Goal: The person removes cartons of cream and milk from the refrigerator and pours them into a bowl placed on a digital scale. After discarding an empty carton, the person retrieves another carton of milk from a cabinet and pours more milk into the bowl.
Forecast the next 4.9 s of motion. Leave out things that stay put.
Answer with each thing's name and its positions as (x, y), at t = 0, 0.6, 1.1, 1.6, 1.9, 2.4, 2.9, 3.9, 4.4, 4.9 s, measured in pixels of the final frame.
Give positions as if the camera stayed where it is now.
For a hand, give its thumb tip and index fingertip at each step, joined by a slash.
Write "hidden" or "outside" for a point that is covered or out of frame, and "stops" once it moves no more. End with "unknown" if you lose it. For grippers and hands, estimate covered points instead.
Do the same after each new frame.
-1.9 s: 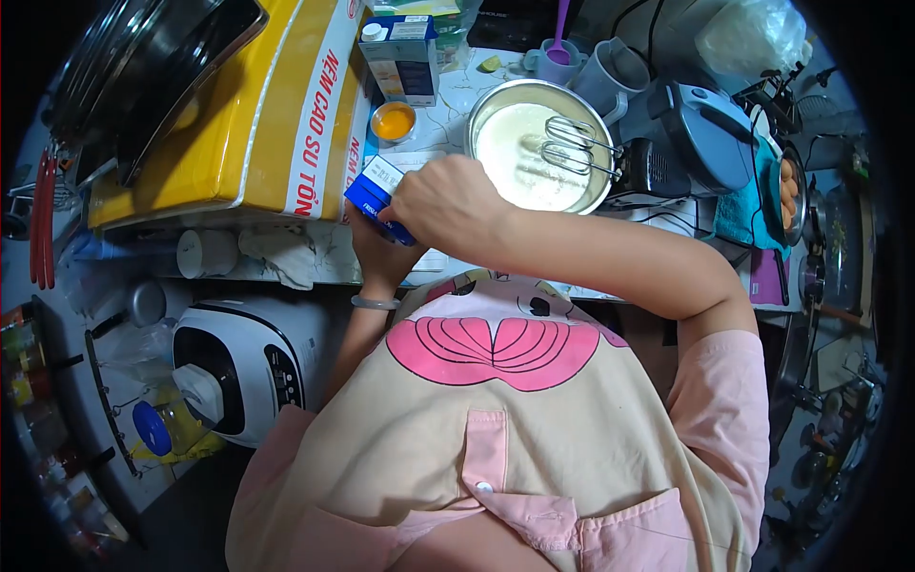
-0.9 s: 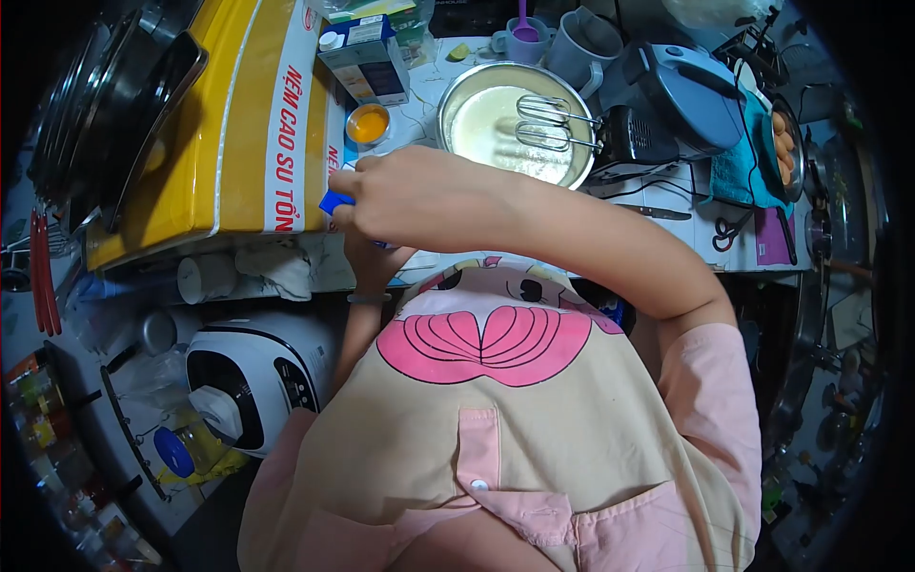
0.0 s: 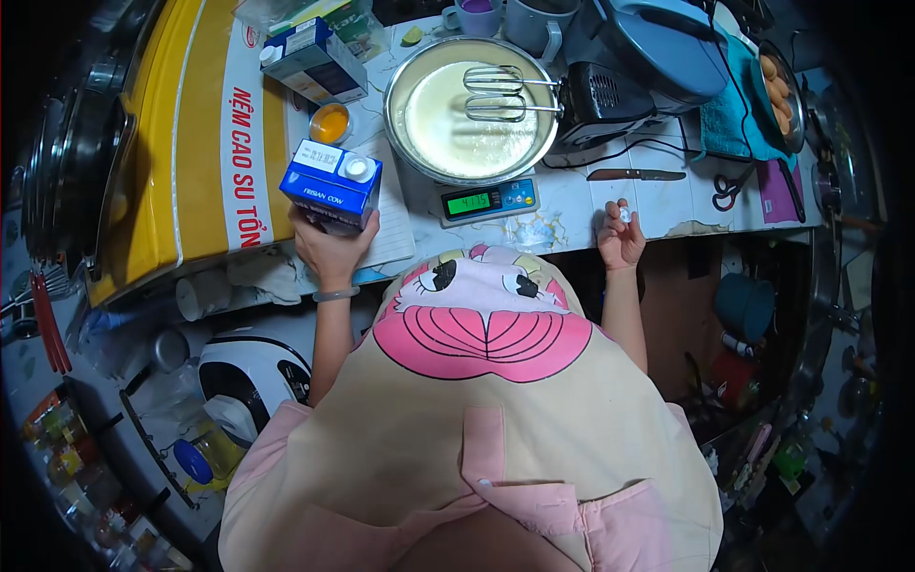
blue Pure Milk carton: (332, 186) (341, 171) (337, 159) (347, 155) (352, 154) (353, 151) stops
left hand: (373, 213)/(305, 196) (373, 202)/(302, 182) (380, 195)/(311, 174) (382, 195)/(312, 167) (381, 197)/(312, 163) unknown

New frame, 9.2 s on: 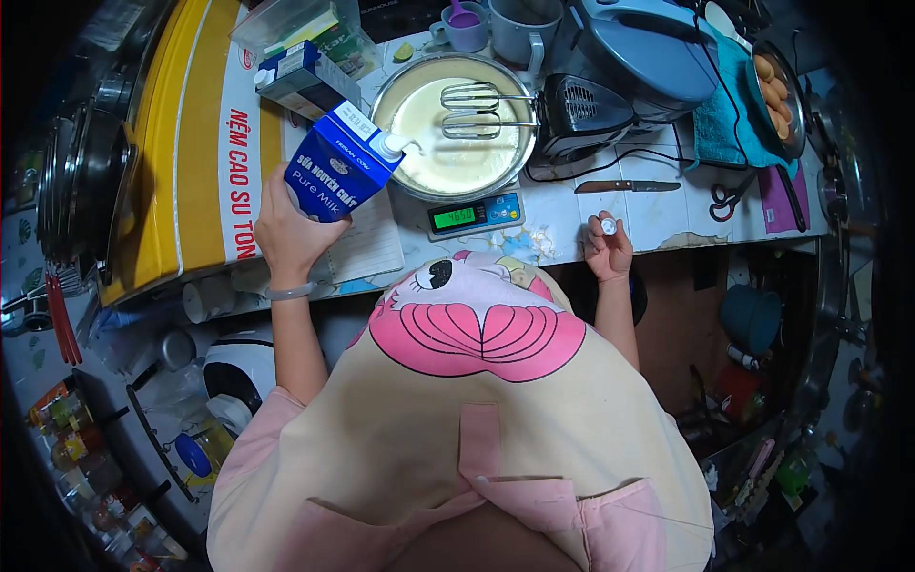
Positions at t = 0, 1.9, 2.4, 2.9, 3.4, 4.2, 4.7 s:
blue Pure Milk carton: (343, 163) (349, 159) (319, 154) (299, 176) (325, 215) (327, 225) (325, 231)
small white screw cap: hidden (608, 226) (607, 227) (606, 224) (383, 216) hidden hidden
left hand: (342, 211)/(287, 164) (342, 208)/(294, 158) (351, 197)/(292, 158) (338, 212)/(279, 176) (364, 241)/(305, 213) (363, 255)/(317, 214) (367, 259)/(329, 216)

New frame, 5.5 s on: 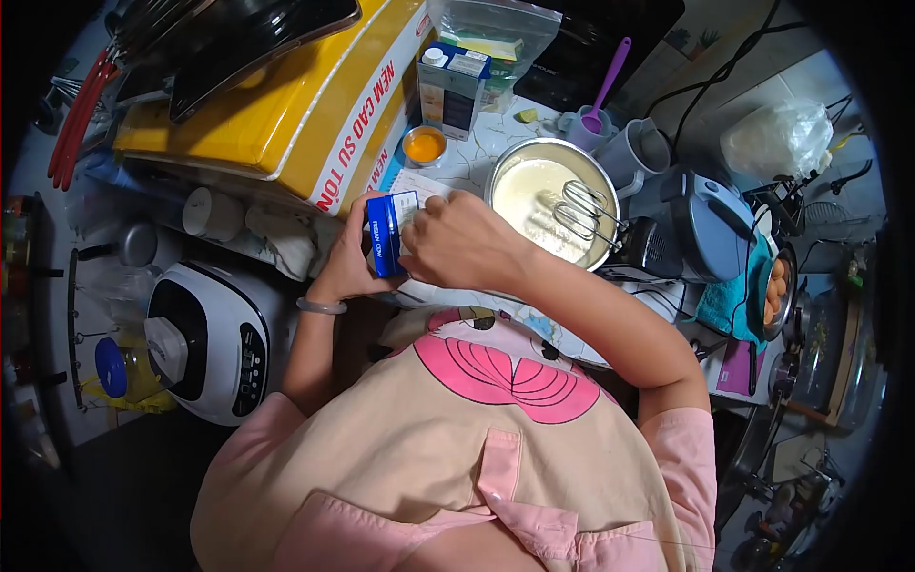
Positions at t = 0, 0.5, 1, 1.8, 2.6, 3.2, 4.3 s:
blue Pure Milk carton: (390, 233) (404, 229) (397, 232) (457, 123) (725, 320) (442, 360) (424, 571)
small white screw cap: hidden hidden hidden (495, 91) (487, 215) (462, 436) outside
blue and white cream carton: (452, 89) (452, 89) (452, 89) (452, 89) (463, 60) (476, 156) (401, 464)
left hand: (406, 277)/(381, 192) (421, 271)/(388, 192) (414, 273)/(378, 199) (394, 273)/(386, 253) (491, 84)/(422, 47) (466, 216)/(446, 91) (431, 517)/(357, 445)
right hand: (409, 259)/(436, 238) (410, 244)/(438, 258) (404, 252)/(420, 207) (469, 126)/(477, 59) (763, 455)/(829, 396) (408, 420)/(463, 350) (480, 0)/(488, 2)

